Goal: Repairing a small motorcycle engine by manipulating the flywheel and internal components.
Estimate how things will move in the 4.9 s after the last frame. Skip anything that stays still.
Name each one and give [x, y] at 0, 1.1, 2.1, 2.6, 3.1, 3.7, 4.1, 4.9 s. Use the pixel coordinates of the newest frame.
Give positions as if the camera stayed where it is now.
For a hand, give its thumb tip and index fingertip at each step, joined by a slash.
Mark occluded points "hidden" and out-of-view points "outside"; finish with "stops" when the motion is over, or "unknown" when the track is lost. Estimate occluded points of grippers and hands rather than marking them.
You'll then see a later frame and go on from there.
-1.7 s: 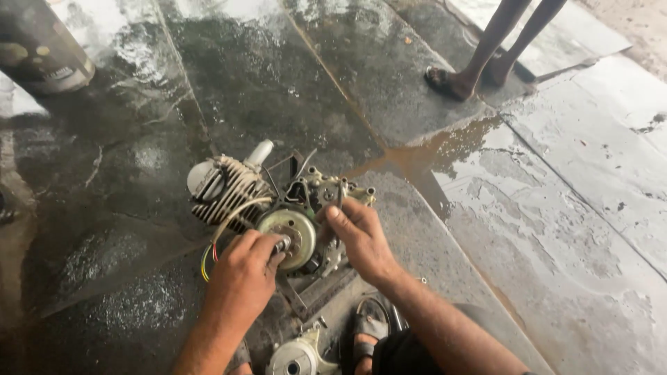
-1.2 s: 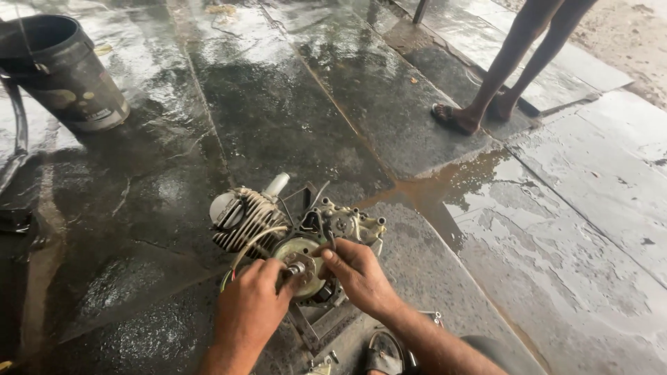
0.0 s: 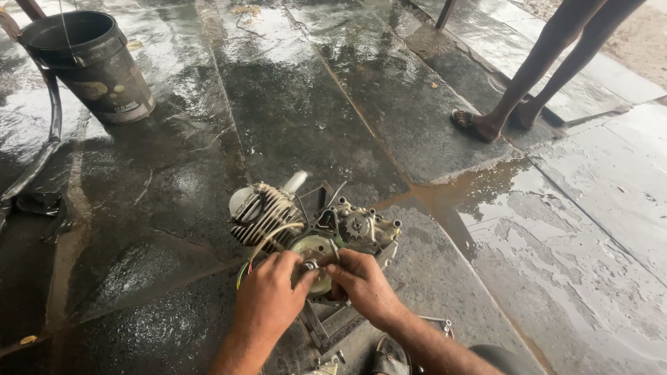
L-shaped metal rod (hex key): [336, 252] [299, 266] [302, 265] [306, 262] [307, 262] [307, 262] [311, 262] [306, 264]
steel flywheel puller bolt: [307, 267] [293, 274] [294, 276] [301, 277] [303, 277] [306, 277] [312, 274] [306, 276]
left hand: [314, 274]/[300, 255] [286, 288]/[286, 267] [290, 291]/[285, 272] [301, 288]/[286, 277] [300, 292]/[300, 270] [311, 287]/[303, 267] [306, 288]/[307, 276] [307, 286]/[298, 271]
right hand: [331, 267]/[322, 269] [303, 288]/[295, 275] [297, 290]/[299, 275] [302, 291]/[302, 274] [303, 291]/[301, 274] [303, 287]/[304, 271] stops

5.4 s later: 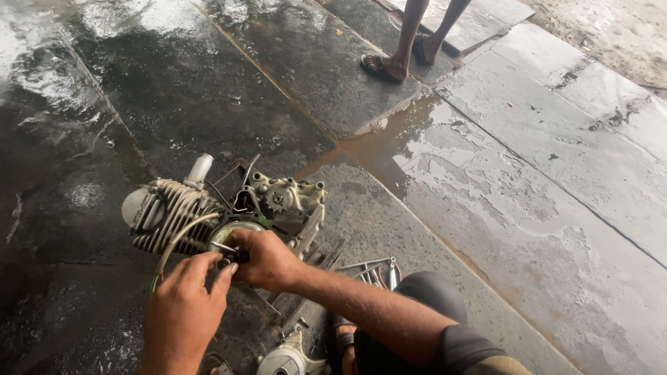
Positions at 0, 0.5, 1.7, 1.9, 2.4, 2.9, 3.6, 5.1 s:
L-shaped metal rod (hex key): [226, 248] [224, 248] [226, 248] [228, 247] [226, 245] [227, 246] [230, 242] [238, 235]
steel flywheel puller bolt: [225, 262] [225, 262] [228, 260] [228, 262] [229, 259] [228, 260] [230, 258] [235, 253]
left hand: [229, 273]/[214, 256] [230, 271]/[213, 261] [232, 270]/[217, 256] [228, 271]/[224, 256] [230, 270]/[227, 254] [231, 269]/[222, 254] [231, 266]/[224, 249] [235, 265]/[228, 240]
right hand: [226, 275]/[224, 254] [226, 275]/[224, 257] [227, 271]/[223, 253] [229, 272]/[220, 252] [228, 270]/[219, 251] [229, 273]/[220, 253] [230, 269]/[225, 255] [240, 263]/[230, 250]

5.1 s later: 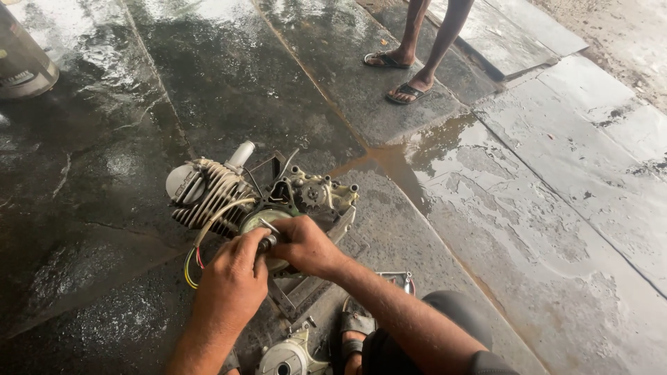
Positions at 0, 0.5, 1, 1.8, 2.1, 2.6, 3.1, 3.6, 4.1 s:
left hand: [265, 255]/[263, 229] [265, 254]/[260, 227] [269, 252]/[251, 221] [263, 252]/[244, 215] [262, 256]/[256, 216] [265, 249]/[245, 216] stops

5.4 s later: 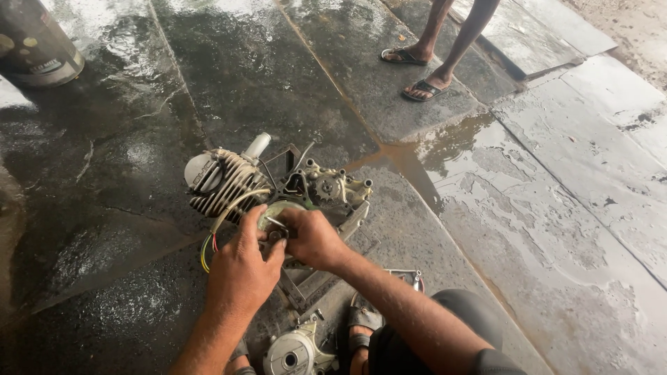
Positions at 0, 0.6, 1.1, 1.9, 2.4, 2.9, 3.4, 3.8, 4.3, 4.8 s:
L-shaped metal rod (hex key): [276, 222] [276, 222] [278, 223] [276, 222] [281, 214] [311, 172] [314, 167] [301, 192] [288, 197] [281, 217]
steel flywheel puller bolt: [275, 236] [275, 236] [276, 236] [275, 235] [277, 235] [268, 232] [263, 233] [255, 233] stops
left hand: [279, 243]/[260, 207] [279, 242]/[261, 206] [278, 243]/[261, 207] [280, 240]/[262, 207] [285, 240]/[259, 209] [273, 241]/[259, 228] [266, 241]/[254, 230] [257, 242]/[246, 228] stops
right hand: [273, 243]/[273, 233] [276, 244]/[275, 229] [277, 245]/[272, 232] [273, 242]/[270, 234] [280, 242]/[275, 207] [308, 178]/[303, 184] [309, 177]/[306, 176] [300, 185]/[307, 161] [290, 190]/[295, 177] [276, 219]/[283, 215]

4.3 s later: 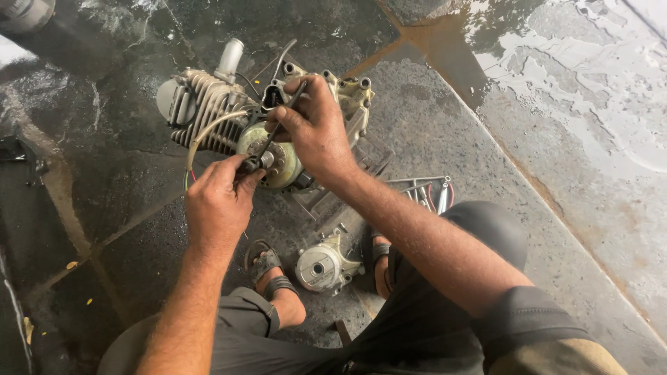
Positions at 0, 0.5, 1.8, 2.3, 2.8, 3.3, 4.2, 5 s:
L-shaped metal rod (hex key): [282, 117] [279, 142] [269, 163] [269, 171] [265, 175] [271, 171] [267, 176] [269, 176]
left hand: [261, 172]/[245, 158] [259, 172]/[245, 156] [259, 170]/[245, 152] [261, 171]/[244, 144] [274, 178]/[260, 154] [272, 173]/[259, 150] [270, 168]/[261, 149] [271, 167]/[262, 150]
right hand: [282, 107]/[288, 89] [274, 145]/[280, 139] [278, 172]/[295, 165] [280, 176]/[294, 175] [267, 179]/[286, 179] [273, 187]/[277, 180] [262, 197]/[265, 191] [259, 195]/[266, 192]

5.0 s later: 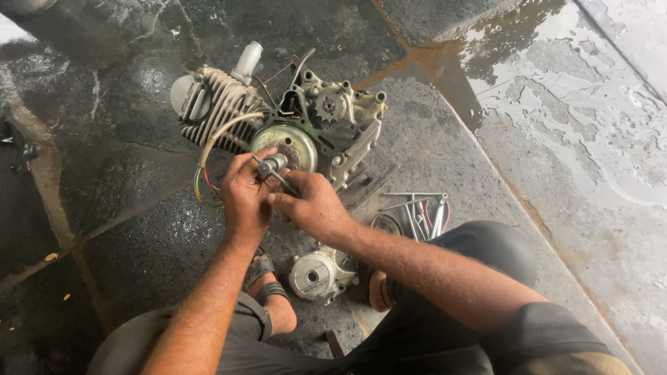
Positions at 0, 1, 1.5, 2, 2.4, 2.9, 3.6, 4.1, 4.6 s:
L-shaped metal rod (hex key): [280, 179] [279, 179] [274, 175] [289, 178] [297, 169] [301, 167] [308, 151] [312, 151] [318, 146]
steel flywheel puller bolt: [270, 166] [270, 166] [270, 166] [273, 167] [283, 170] [286, 171] [297, 171] stops
left hand: [282, 170]/[274, 152] [284, 169]/[273, 152] [277, 172]/[271, 153] [296, 169]/[276, 151] [307, 175]/[291, 156] [312, 178]/[296, 159] [321, 188]/[300, 157] [305, 185]/[299, 157] [295, 191]/[288, 153]
right hand: [271, 198]/[275, 195] [271, 199]/[276, 197] [277, 198]/[286, 191] [305, 189]/[298, 175] [315, 190]/[306, 173] [309, 159]/[312, 156] [310, 136]/[311, 72] [320, 152]/[309, 86] [338, 154]/[326, 94]

